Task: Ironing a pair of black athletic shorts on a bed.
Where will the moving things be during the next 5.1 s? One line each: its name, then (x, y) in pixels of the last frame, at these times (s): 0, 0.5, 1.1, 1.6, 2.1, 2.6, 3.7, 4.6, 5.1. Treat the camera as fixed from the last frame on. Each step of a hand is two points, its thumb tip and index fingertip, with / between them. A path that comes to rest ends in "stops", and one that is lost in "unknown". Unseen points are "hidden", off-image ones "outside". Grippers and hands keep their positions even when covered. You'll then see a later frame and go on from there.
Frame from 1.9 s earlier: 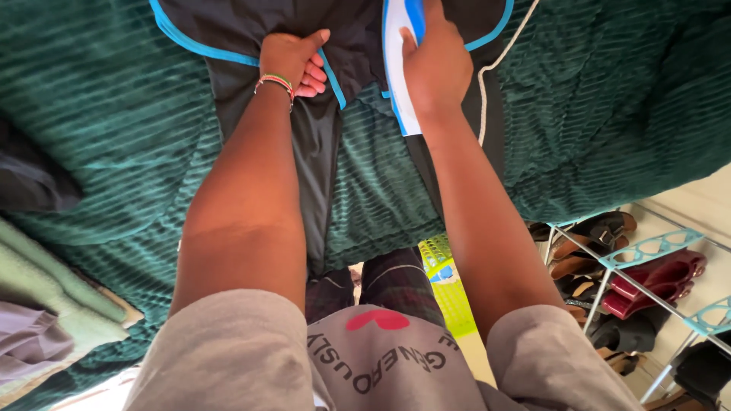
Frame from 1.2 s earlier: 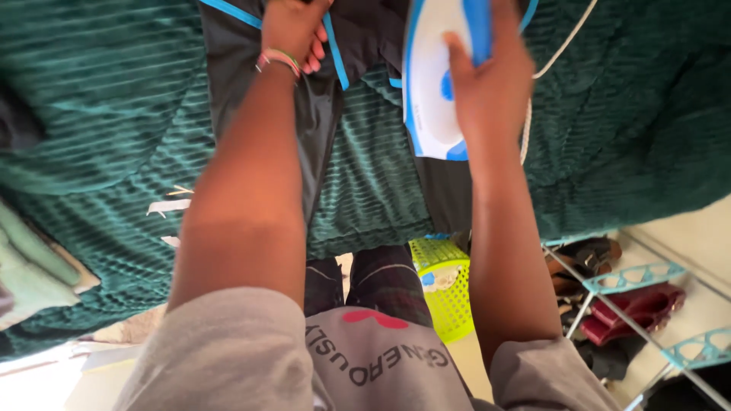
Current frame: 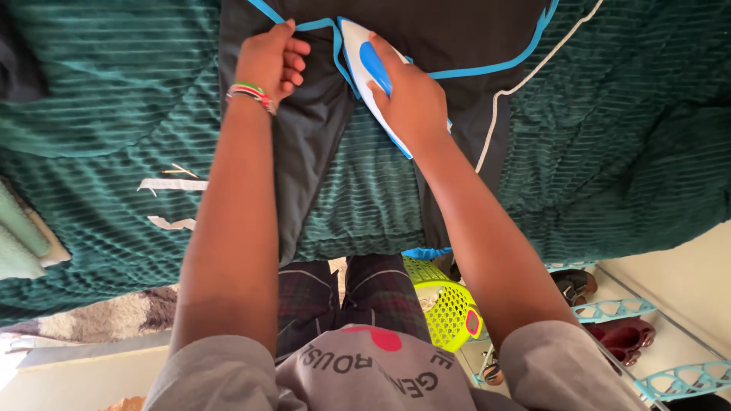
white and blue iron: (386, 82) (369, 90) (353, 104) (348, 83) (349, 95) (355, 100) (345, 87) (358, 98) (364, 95)
black athletic shorts with blue trim: (354, 71) (316, 104) stops
left hand: (295, 26)/(305, 53) (286, 70)/(304, 97) (287, 59)/(305, 96) (287, 64)/(295, 97) (286, 65)/(291, 95) (287, 62)/(291, 94) (289, 67)/(293, 97) stops
right hand: (372, 83)/(376, 27) (357, 79)/(365, 34) (341, 90)/(346, 48) (330, 70)/(337, 28) (335, 92)/(342, 42) (342, 104)/(350, 52) (333, 87)/(343, 34) (348, 94)/(366, 42) (353, 95)/(372, 44)

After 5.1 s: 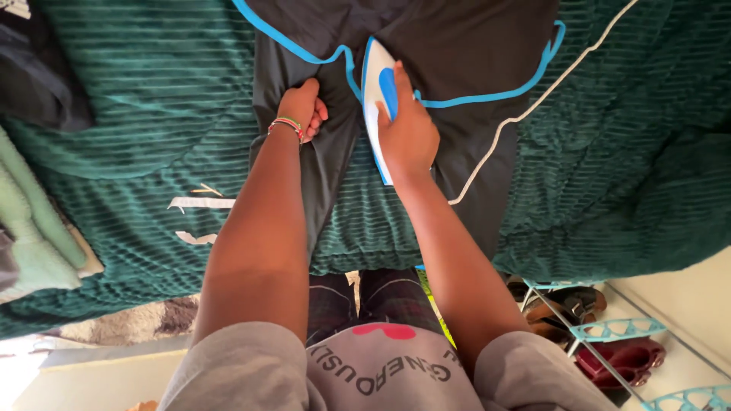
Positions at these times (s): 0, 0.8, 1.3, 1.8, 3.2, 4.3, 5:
white and blue iron: (389, 108) (403, 112) (404, 107) (389, 97) (386, 100) (466, 138) (467, 129)
black athletic shorts with blue trim: (363, 97) (363, 97) (363, 97) (363, 97) (363, 97) (363, 97) (365, 34)
left hand: (315, 82)/(319, 112) (315, 84)/(319, 112) (317, 87)/(320, 114) (313, 73)/(322, 92) (309, 64)/(313, 87) (300, 70)/(316, 82) (347, 106)/(344, 115)
right hand: (379, 108)/(401, 63) (399, 110)/(427, 71) (398, 101)/(425, 60) (380, 97)/(393, 48) (373, 100)/(395, 54) (469, 128)/(508, 90) (465, 126)/(503, 88)

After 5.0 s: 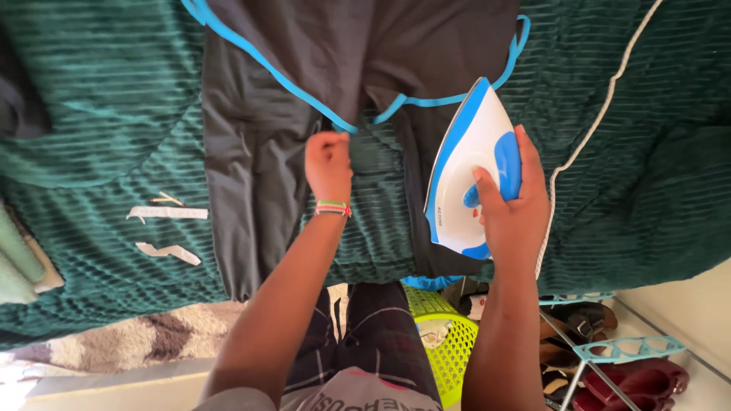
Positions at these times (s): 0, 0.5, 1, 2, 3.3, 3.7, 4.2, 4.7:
white and blue iron: (477, 174) (487, 177) (490, 173) (484, 46) (410, 40) (416, 24) (425, 34) (416, 52)
black athletic shorts with blue trim: (365, 91) (353, 59) (349, 73) (357, 83) (374, 69) stops
left hand: (345, 133)/(342, 142) (379, 95)/(371, 66) (386, 125)/(381, 115) (337, 133)/(347, 106) unknown
right hand: (476, 172)/(518, 130) (485, 175)/(528, 132) (487, 172)/(531, 128) (488, 39)/outside (408, 12)/outside outside (428, 10)/outside (416, 35)/outside

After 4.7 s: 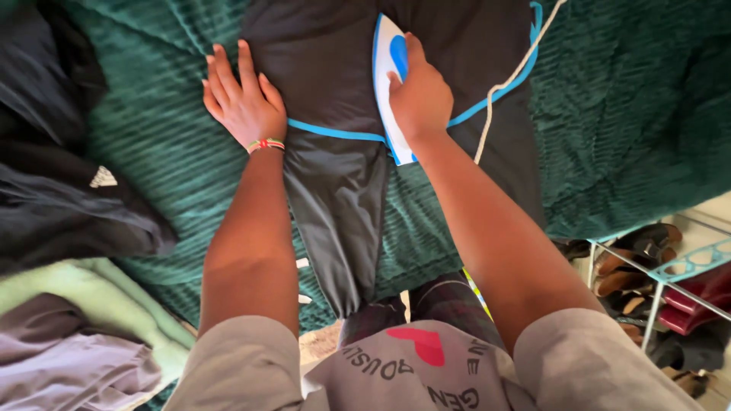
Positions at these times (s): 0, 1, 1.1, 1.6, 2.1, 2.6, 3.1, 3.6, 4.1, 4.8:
white and blue iron: (399, 87) (402, 66) (404, 86) (401, 68) (401, 89) (401, 97) (395, 67) (416, 121) (350, 112) (334, 111)
left hand: (261, 76)/(240, 41) (264, 74)/(244, 40) (264, 75)/(244, 41) (261, 72)/(240, 37) (258, 76)/(236, 41) (271, 71)/(235, 39) (217, 75)/(221, 69) (229, 64)/(245, 94) (229, 58)/(245, 95) (235, 54)/(245, 92)
right hand: (393, 75)/(412, 32) (396, 56)/(420, 15) (396, 71)/(419, 30) (396, 56)/(420, 14) (393, 77)/(416, 37) (392, 87)/(408, 40) (386, 53)/(404, 10) (400, 122)/(390, 80) (331, 118)/(312, 77) (317, 123)/(295, 80)

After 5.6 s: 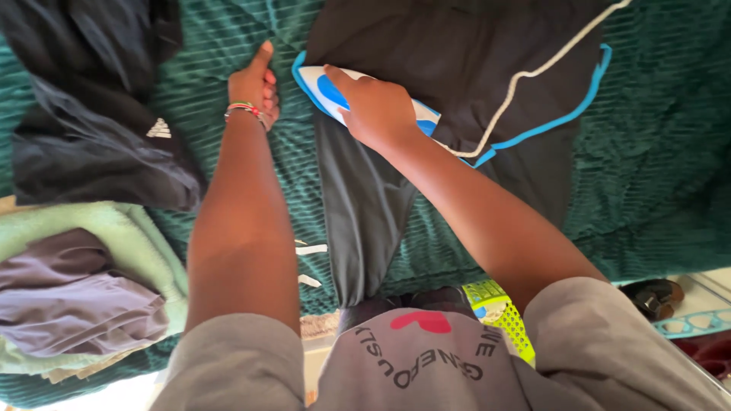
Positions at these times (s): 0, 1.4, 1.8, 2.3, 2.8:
white and blue iron: (363, 103) (379, 124) (405, 135) (436, 119) (377, 74)
right hand: (344, 113)/(331, 67) (357, 136)/(348, 91) (386, 147)/(375, 102) (415, 134)/(401, 86) (356, 84)/(344, 35)

